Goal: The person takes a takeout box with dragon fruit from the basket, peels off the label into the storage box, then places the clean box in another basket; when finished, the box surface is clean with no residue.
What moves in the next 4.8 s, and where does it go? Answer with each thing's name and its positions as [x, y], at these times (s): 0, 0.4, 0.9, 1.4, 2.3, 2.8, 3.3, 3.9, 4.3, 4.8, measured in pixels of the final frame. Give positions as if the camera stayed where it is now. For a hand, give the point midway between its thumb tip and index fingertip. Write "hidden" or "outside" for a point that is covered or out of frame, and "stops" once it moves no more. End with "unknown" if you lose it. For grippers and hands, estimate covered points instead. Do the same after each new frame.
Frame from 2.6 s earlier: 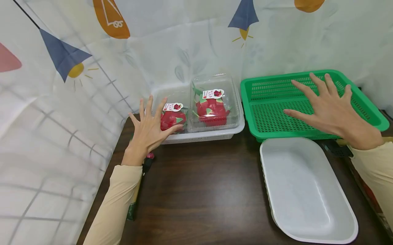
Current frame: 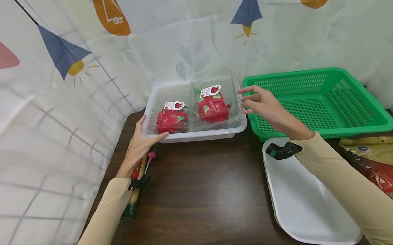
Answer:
clear plastic box with dragon fruit: [214, 103] [213, 103] [214, 103] [212, 101] [212, 101] [212, 101] [213, 102] [216, 98] [222, 91] [231, 115]
white and red dragon fruit label: [211, 91] [210, 91] [210, 91] [206, 88] [206, 88] [206, 87] [207, 88] [212, 83] [220, 73] [225, 93]
right hand: [236, 96] [239, 95] [236, 104] [232, 99] [227, 94] [219, 94] [219, 90] [232, 84] [245, 76] [266, 91]

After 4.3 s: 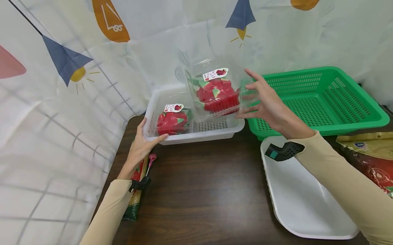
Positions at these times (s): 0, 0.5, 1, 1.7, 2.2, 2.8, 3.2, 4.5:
clear plastic box with dragon fruit: [219, 92] [227, 114] [227, 161] [228, 178] [226, 183] [220, 180] [213, 171] [213, 168]
white and red dragon fruit label: [216, 74] [221, 94] [222, 144] [222, 166] [219, 171] [214, 165] [206, 160] [210, 158]
left hand: [146, 126] [146, 126] [145, 126] [132, 121] [177, 143] [178, 149] [170, 149] [175, 151]
right hand: [240, 76] [259, 90] [262, 128] [256, 145] [250, 148] [245, 138] [244, 140] [239, 150]

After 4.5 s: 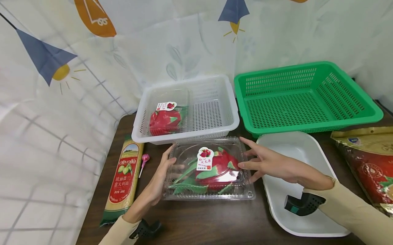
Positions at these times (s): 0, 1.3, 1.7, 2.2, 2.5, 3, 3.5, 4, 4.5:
left hand: [168, 152] [169, 149] [169, 150] [169, 151] [170, 151] [168, 152] [190, 162] stops
right hand: [235, 150] [233, 145] [233, 143] [233, 145] [235, 144] [237, 131] [218, 142] [206, 147] [198, 148]

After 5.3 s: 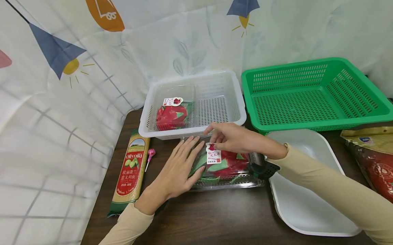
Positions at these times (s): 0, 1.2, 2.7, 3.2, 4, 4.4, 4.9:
white and red dragon fruit label: [214, 153] [213, 160] [282, 177] [278, 176] stops
right hand: [204, 142] [205, 162] [276, 173] [272, 171] [269, 168] [270, 172] [271, 161]

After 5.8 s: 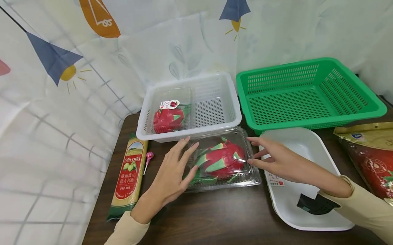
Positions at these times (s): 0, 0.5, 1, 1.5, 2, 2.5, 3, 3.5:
clear plastic box with dragon fruit: [217, 159] [217, 160] [217, 160] [215, 163] [217, 161] [216, 150] [220, 144] [233, 164]
left hand: [191, 157] [174, 156] [175, 157] [170, 155] [168, 153] [165, 146] [166, 144] [177, 143]
right hand: [242, 151] [241, 150] [240, 153] [240, 153] [250, 148] [252, 137] [262, 113] [255, 116]

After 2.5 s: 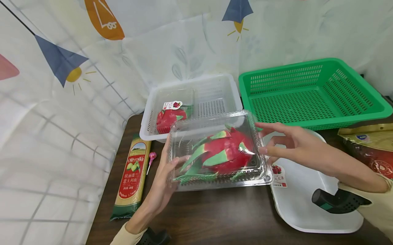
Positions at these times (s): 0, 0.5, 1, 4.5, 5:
clear plastic box with dragon fruit: [218, 150] [222, 144] [235, 165] hidden hidden
left hand: [167, 146] [168, 144] [180, 144] [255, 113] unknown
right hand: [255, 137] [264, 114] [257, 117] unknown

